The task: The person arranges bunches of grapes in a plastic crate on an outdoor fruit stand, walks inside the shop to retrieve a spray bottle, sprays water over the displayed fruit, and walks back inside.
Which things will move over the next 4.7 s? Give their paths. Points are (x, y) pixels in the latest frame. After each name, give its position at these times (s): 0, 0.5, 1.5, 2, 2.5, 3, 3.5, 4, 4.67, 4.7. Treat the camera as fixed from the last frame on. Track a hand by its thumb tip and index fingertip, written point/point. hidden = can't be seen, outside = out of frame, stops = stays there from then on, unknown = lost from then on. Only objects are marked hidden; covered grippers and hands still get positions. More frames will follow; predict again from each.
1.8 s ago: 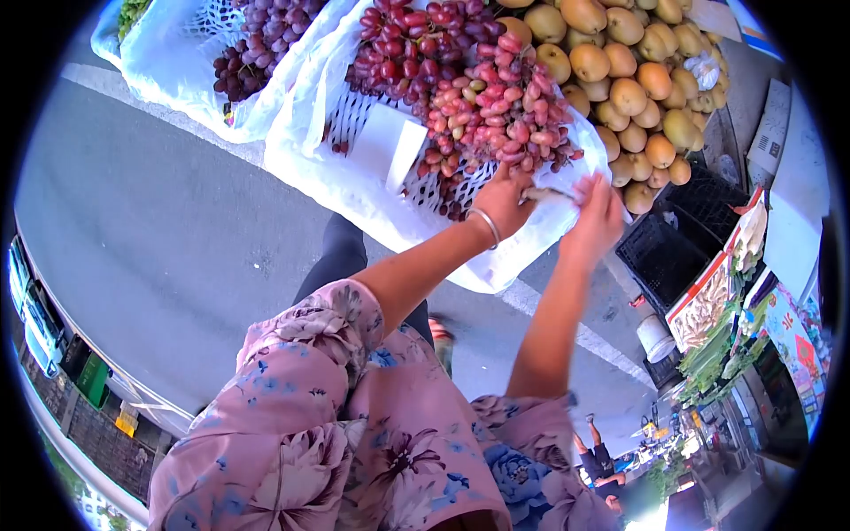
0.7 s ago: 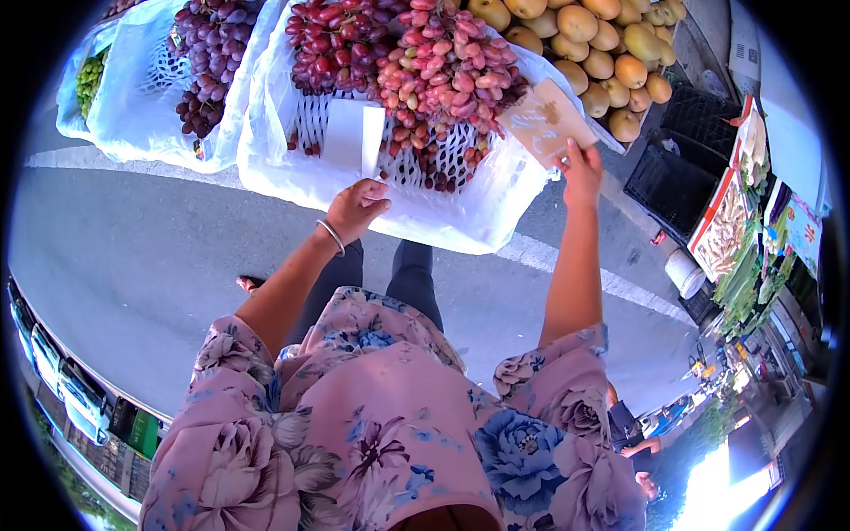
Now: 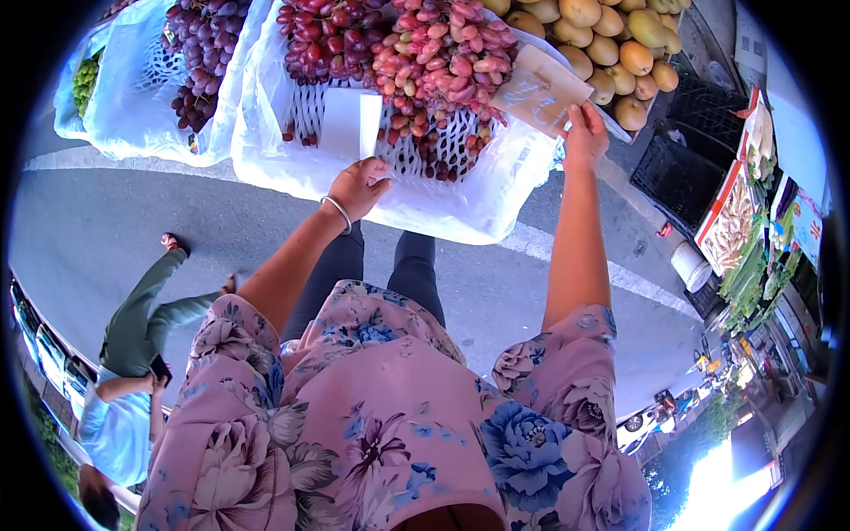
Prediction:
brown cardboard price sign: (542, 92) (550, 92) (565, 79) stops
white folded foam sheet: (352, 125) (352, 125) (352, 125) (424, 147) (446, 150) (440, 159) (363, 185) (402, 160) (347, 185) (345, 193)
white foam mesh liner: (388, 143) (388, 143) (388, 143) (388, 143) (340, 122) (341, 117) (341, 118) (352, 105) (330, 121) (330, 119)
left hand: (389, 182)/(384, 170) (375, 182)/(375, 168) (325, 190)/(319, 188) (318, 127)/(315, 131) (313, 136)/(295, 131) (303, 122)/(302, 132) (316, 95)/(316, 105) (304, 94)/(316, 93) (299, 149)/(302, 143) (293, 152)/(294, 148)
right hand: (572, 105)/(578, 102) (560, 63)/(547, 54) (373, 153)/(386, 142) (445, 173)/(459, 166) (427, 177)/(443, 179) (414, 185)/(429, 185) (368, 197)/(338, 162) (373, 145)/(380, 111) (344, 196)/(337, 171) (343, 206)/(333, 179)

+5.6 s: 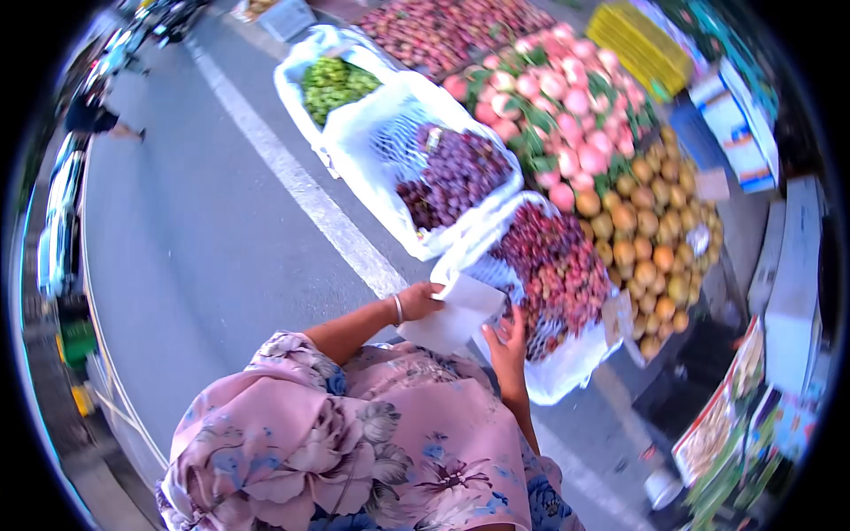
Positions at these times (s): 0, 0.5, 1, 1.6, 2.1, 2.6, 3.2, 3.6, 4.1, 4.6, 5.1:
white folded foam sheet: (454, 313) (504, 342) (499, 436) (571, 394) (583, 364) (583, 364) (583, 364) (583, 364) (583, 364) hidden hidden
left hand: (446, 310)/(455, 303) (480, 381)/(480, 389) (383, 369)/(385, 358) (504, 336)/(503, 331) (576, 425)/(576, 422) (634, 449)/(632, 446) (694, 459)/(693, 457) (679, 470)/(677, 471) (658, 451)/(655, 452) (703, 365)/(702, 362) (761, 279)/(759, 279)
right hand: (488, 327)/(513, 309) (519, 408)/(517, 392) (521, 479)/(527, 477) (598, 444)/(598, 442) (585, 506)/(584, 503) (598, 512)/(596, 511) (659, 493)/(655, 491) (666, 508)/(663, 506) (718, 460)/(716, 458) (721, 421)/(720, 419) (787, 295)/(785, 295)

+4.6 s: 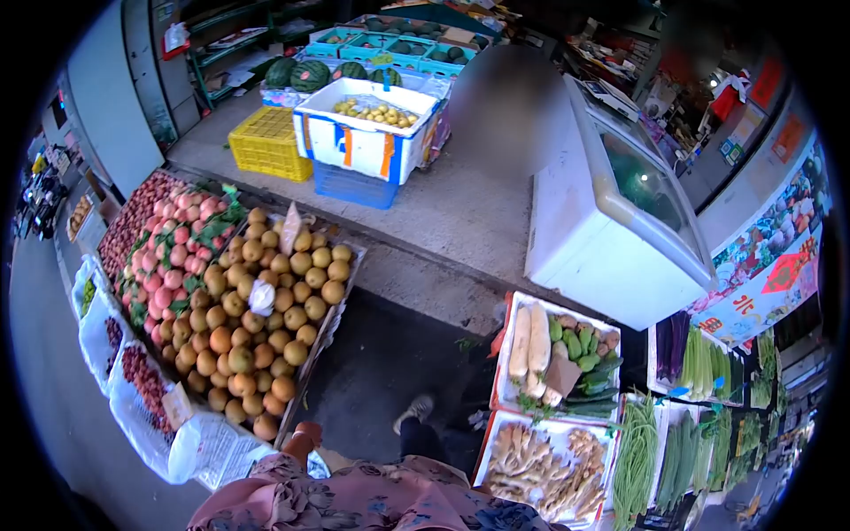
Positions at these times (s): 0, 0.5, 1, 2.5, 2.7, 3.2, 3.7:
left hand: (321, 441)/(320, 437) (374, 278)/(373, 282) (401, 156)/(399, 159) (465, 296)/(464, 297) (446, 300)/(445, 299) (411, 301)/(412, 301) (394, 207)/(398, 208)
right hand: (462, 493)/(463, 489) (491, 246)/(489, 248) (467, 183)/(469, 188) (434, 157)/(429, 161) (444, 160)/(440, 164) (434, 163)/(431, 167) (491, 147)/(489, 150)

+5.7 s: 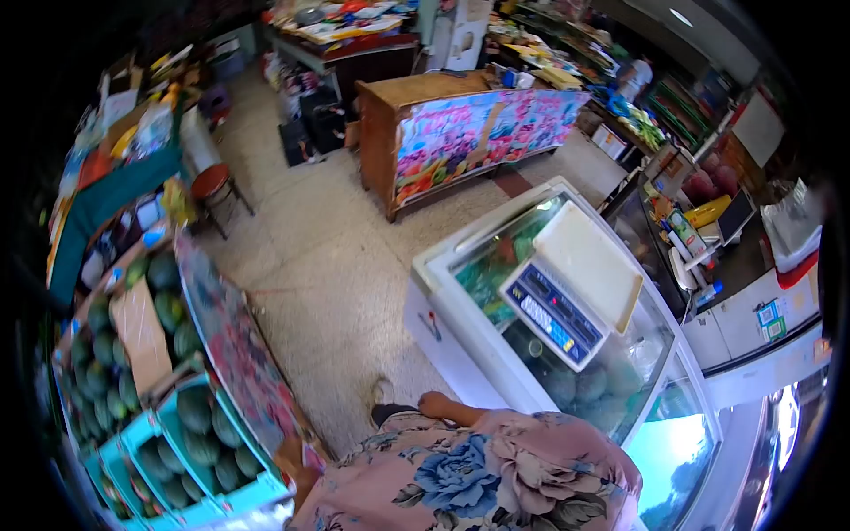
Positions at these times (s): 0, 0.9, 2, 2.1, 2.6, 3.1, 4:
left hand: (306, 445)/(302, 448) (299, 189)/(297, 190) (516, 121)/(515, 123) (532, 116)/(532, 118) (555, 119)/(555, 120) (582, 115)/(582, 114) (605, 114)/(604, 114)
right hand: (420, 409)/(422, 409) (439, 195)/(439, 201) (555, 167)/(557, 171) (564, 168)/(564, 172) (603, 159)/(603, 163) (611, 126)/(611, 128) (641, 127)/(641, 127)

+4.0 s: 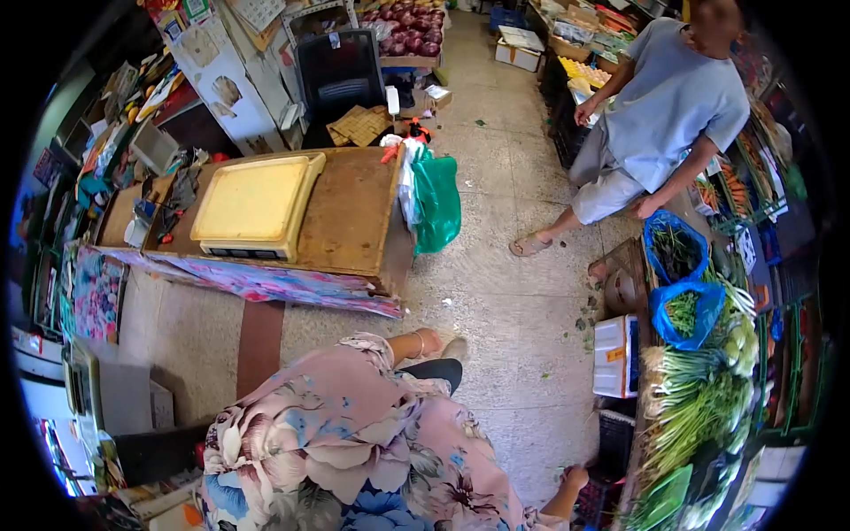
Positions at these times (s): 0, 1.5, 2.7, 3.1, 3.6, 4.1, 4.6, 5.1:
orange pump spray bottle: (417, 134) (417, 134) (417, 134) (433, 151) (500, 96) (581, 142) (654, 200) (674, 174)
left hand: (434, 352)/(436, 349) (572, 223)/(568, 223) (405, 137)/(390, 139) (404, 139)/(389, 141) (422, 115)/(411, 123) (595, 191)/(586, 192) (672, 190)/(659, 205) (668, 151)/(670, 168)
right hand: (575, 466)/(571, 466) (615, 210)/(612, 212) (428, 137)/(431, 137) (440, 152)/(442, 153) (500, 66)/(495, 79) (597, 118)/(593, 126) (659, 177)/(657, 170) (688, 172)/(684, 168)

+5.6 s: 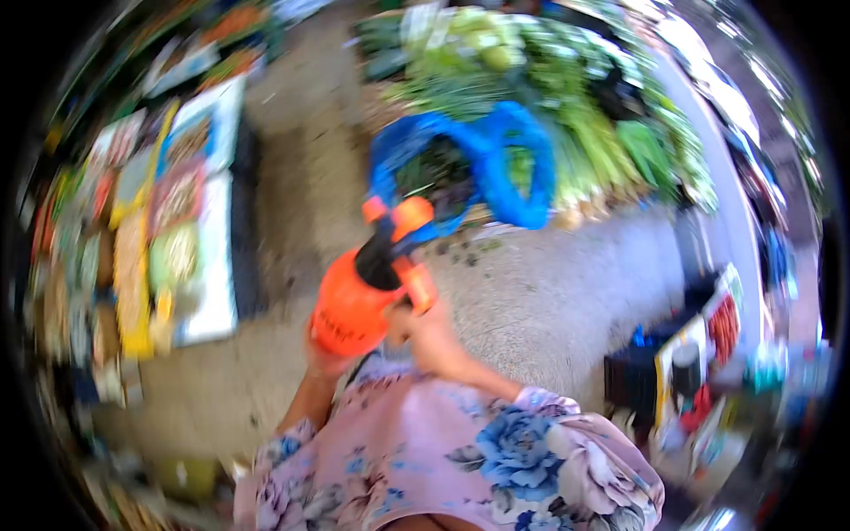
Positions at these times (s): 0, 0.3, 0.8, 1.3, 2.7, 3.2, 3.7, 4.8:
orange pump spray bottle: (364, 292) (493, 291) (696, 413) (693, 448) outside outside outside outside
left hand: (317, 311)/(347, 294) (456, 217)/(463, 206) (763, 406)/(759, 407) (709, 453)/(708, 459) outside outside outside unknown
right hand: (393, 312)/(394, 285) (487, 316)/(518, 260) (656, 418)/(660, 410) (693, 443)/(686, 450) outside outside outside outside

